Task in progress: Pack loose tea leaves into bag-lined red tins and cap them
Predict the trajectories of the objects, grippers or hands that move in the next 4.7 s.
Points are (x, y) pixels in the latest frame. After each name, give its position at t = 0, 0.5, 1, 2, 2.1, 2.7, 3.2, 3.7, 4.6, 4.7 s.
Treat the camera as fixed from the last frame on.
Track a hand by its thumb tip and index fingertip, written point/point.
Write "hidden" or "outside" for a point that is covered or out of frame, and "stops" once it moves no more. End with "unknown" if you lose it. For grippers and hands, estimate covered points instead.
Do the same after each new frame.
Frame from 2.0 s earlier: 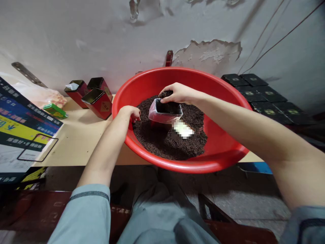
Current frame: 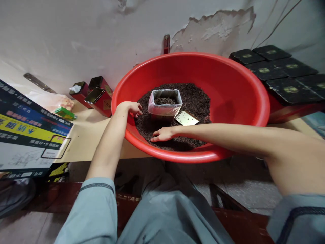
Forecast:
red rectangular tea tin: (165, 108) (165, 108) (165, 108) (165, 108) (165, 108) (165, 109) (164, 108) (163, 104) (159, 103) (158, 101)
clear plastic liner bag: (165, 104) (165, 104) (165, 104) (165, 104) (165, 104) (165, 106) (164, 104) (164, 102) (159, 100) (158, 97)
handful of dark tea leaves: hidden hidden (165, 142) (168, 90) (166, 91) hidden hidden hidden hidden hidden
left hand: (142, 116)/(142, 112) (140, 115)/(141, 112) (140, 115)/(140, 112) (143, 117)/(143, 114) (143, 118)/(143, 114) (164, 97)/(164, 95) (164, 108)/(162, 106) (156, 114)/(157, 93) (148, 111)/(149, 93) (148, 110)/(149, 92)
right hand: (149, 141)/(151, 137) (149, 144)/(150, 137) (153, 145)/(150, 140) (154, 93)/(160, 90) (155, 92)/(158, 89) (172, 99)/(166, 101) (178, 102)/(169, 109) (173, 112)/(164, 87) (167, 109)/(159, 90) (167, 108)/(159, 89)

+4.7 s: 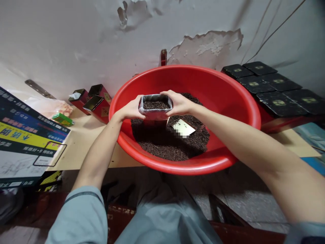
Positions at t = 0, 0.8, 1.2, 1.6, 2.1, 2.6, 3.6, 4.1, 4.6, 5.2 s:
red rectangular tea tin: (156, 110) (155, 111) (155, 114) (155, 113) (154, 112) (154, 112) (155, 115) stops
clear plastic liner bag: (156, 106) (155, 107) (155, 111) (155, 111) (154, 107) (154, 108) (155, 111) stops
right hand: (164, 117)/(157, 99) (163, 118)/(158, 96) (161, 121)/(157, 97) (162, 121)/(157, 98) (162, 119)/(157, 93) (161, 120)/(159, 95) (164, 123)/(159, 98) (177, 154)/(173, 145) (174, 160)/(164, 144) (160, 159)/(163, 150)

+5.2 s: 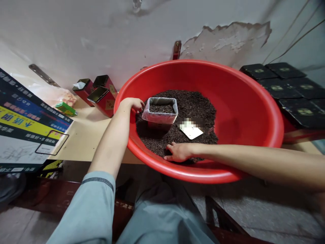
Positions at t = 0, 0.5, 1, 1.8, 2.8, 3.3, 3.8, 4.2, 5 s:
handful of dark tea leaves: hidden hidden hidden hidden hidden hidden hidden (179, 139) (161, 96)
right hand: (163, 159)/(166, 149) (163, 156)/(165, 154) (165, 121)/(166, 120) (163, 108)/(159, 111) (164, 160)/(164, 148) (164, 161)/(166, 150) unknown

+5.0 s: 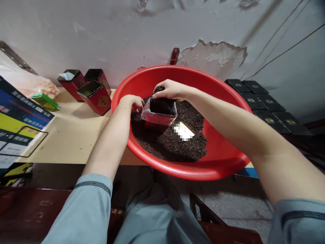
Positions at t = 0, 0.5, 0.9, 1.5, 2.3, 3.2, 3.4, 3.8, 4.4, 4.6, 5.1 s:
handful of dark tea leaves: (162, 97) (161, 99) (162, 107) hidden hidden hidden hidden hidden hidden hidden hidden
right hand: (151, 99)/(154, 97) (152, 101)/(153, 98) (160, 102)/(158, 102) (161, 117)/(154, 115) (158, 131)/(158, 132) (150, 149)/(152, 149) (152, 141)/(153, 141) (154, 105)/(153, 104) (169, 121)/(161, 107) (170, 120)/(163, 112) (161, 152)/(160, 144)

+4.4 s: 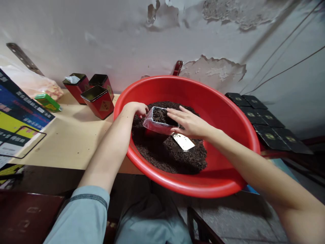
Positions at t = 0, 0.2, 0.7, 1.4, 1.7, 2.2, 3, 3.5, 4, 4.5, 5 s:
clear plastic liner bag: (159, 121) (159, 121) (159, 121) (159, 121) (159, 121) (159, 121) (162, 123) (164, 122) (164, 122) (167, 122) (168, 123)
left hand: (143, 118)/(148, 114) (143, 118)/(148, 116) (143, 119)/(148, 115) (143, 119)/(148, 114) (143, 119)/(148, 115) (143, 119)/(148, 116) (165, 103)/(160, 103) (167, 97)/(163, 96) (169, 108)/(164, 99) (163, 129)/(172, 108) unknown
right hand: (171, 131)/(163, 117) (172, 130)/(165, 121) (161, 162)/(160, 153) (156, 167)/(157, 167) (163, 131)/(162, 132) (156, 126)/(152, 109) (169, 127)/(164, 111) (175, 123)/(169, 123) (177, 117)/(174, 121) (172, 130)/(170, 104) (178, 109)/(170, 122)

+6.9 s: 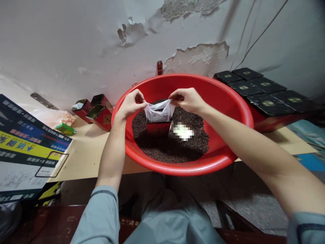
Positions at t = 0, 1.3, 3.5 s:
left hand: (147, 106)/(142, 101) (165, 112)/(165, 110) unknown
right hand: (169, 104)/(167, 100) (169, 114)/(164, 105) (159, 103)/(165, 105)

